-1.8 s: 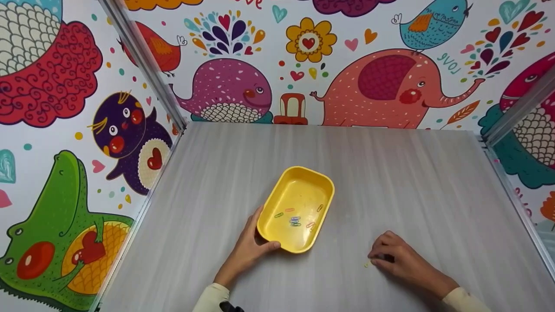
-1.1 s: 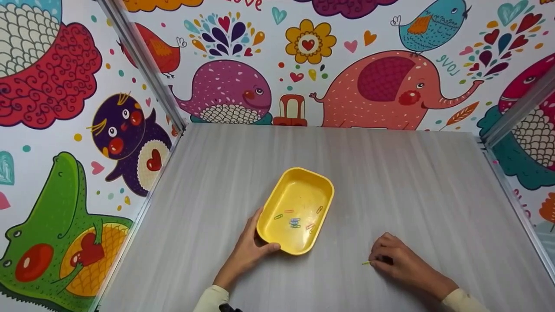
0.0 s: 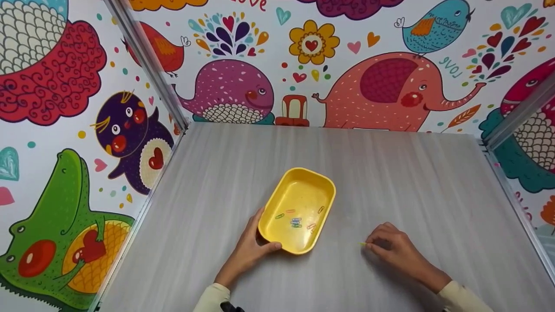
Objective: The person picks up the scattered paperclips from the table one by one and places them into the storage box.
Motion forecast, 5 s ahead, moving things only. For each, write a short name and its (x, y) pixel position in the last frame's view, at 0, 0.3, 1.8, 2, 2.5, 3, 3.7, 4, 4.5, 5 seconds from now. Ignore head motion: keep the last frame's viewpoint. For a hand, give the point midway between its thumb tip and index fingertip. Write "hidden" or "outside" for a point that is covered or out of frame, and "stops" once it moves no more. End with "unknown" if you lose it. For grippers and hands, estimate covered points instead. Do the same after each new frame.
yellow paperclip: (363, 244) (361, 242) (343, 225) (341, 222) (333, 216) (327, 210) (315, 208) (311, 207) (306, 205) (303, 205)
right hand: (366, 250) (363, 247) (346, 231) (344, 228) (337, 221) (327, 215) (317, 211) (314, 212) (308, 209) (305, 207)

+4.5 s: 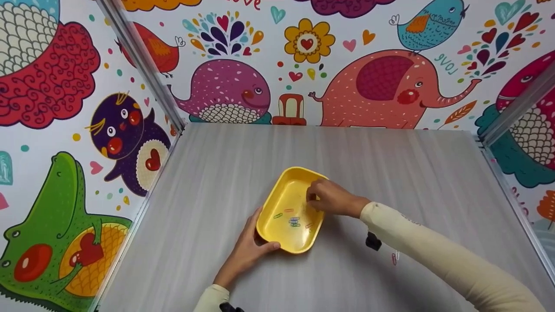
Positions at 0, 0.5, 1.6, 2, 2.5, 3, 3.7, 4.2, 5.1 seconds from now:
right hand: (306, 208) (303, 206) (295, 200) (297, 200) (310, 200) (331, 207) (367, 205) (388, 218) (397, 248)

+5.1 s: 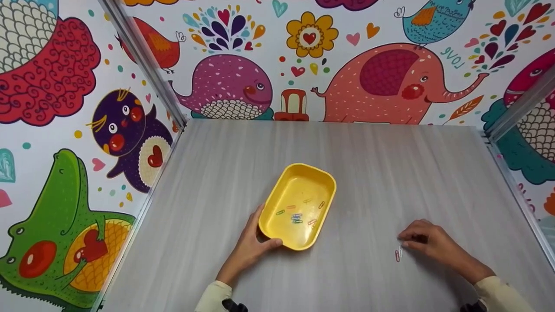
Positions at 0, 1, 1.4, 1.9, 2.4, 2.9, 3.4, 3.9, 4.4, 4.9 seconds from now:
white paperclip: (401, 252) (401, 252) (401, 252) (402, 253) (403, 254) (396, 243) (387, 232) (376, 224) (360, 212) (342, 206)
right hand: (401, 245) (399, 251) (398, 254) (397, 254) (399, 254) (400, 247) (392, 238) (380, 230) (363, 217) (344, 210)

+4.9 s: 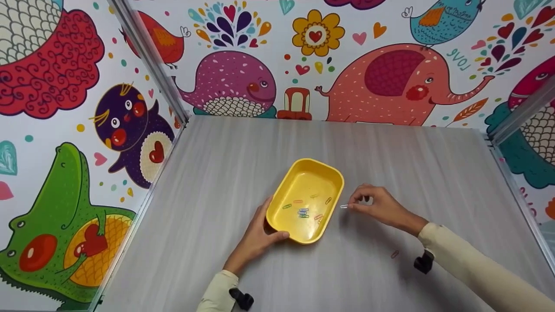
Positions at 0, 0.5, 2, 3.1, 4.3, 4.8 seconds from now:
white paperclip: (344, 206) (328, 202) (304, 209) (297, 212) stops
right hand: (347, 211) (329, 206) (309, 212) (349, 218) (394, 233) (397, 248)

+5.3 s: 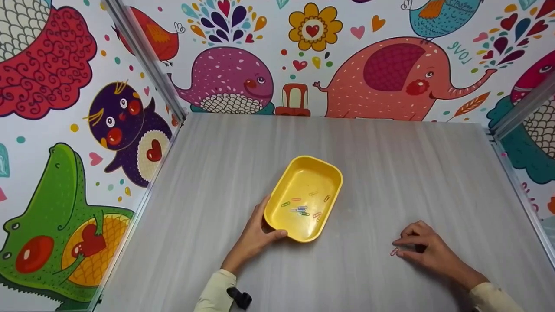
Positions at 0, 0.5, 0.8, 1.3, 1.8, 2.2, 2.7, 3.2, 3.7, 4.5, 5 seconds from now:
red paperclip: (394, 251) (393, 251) (392, 249) (390, 247) (386, 237) (377, 234) (364, 226) (354, 219) (344, 208) (322, 195) (315, 192)
right hand: (396, 254) (397, 254) (397, 256) (396, 253) (391, 245) (381, 241) (369, 233) (358, 226) (348, 215) (326, 201) (318, 197)

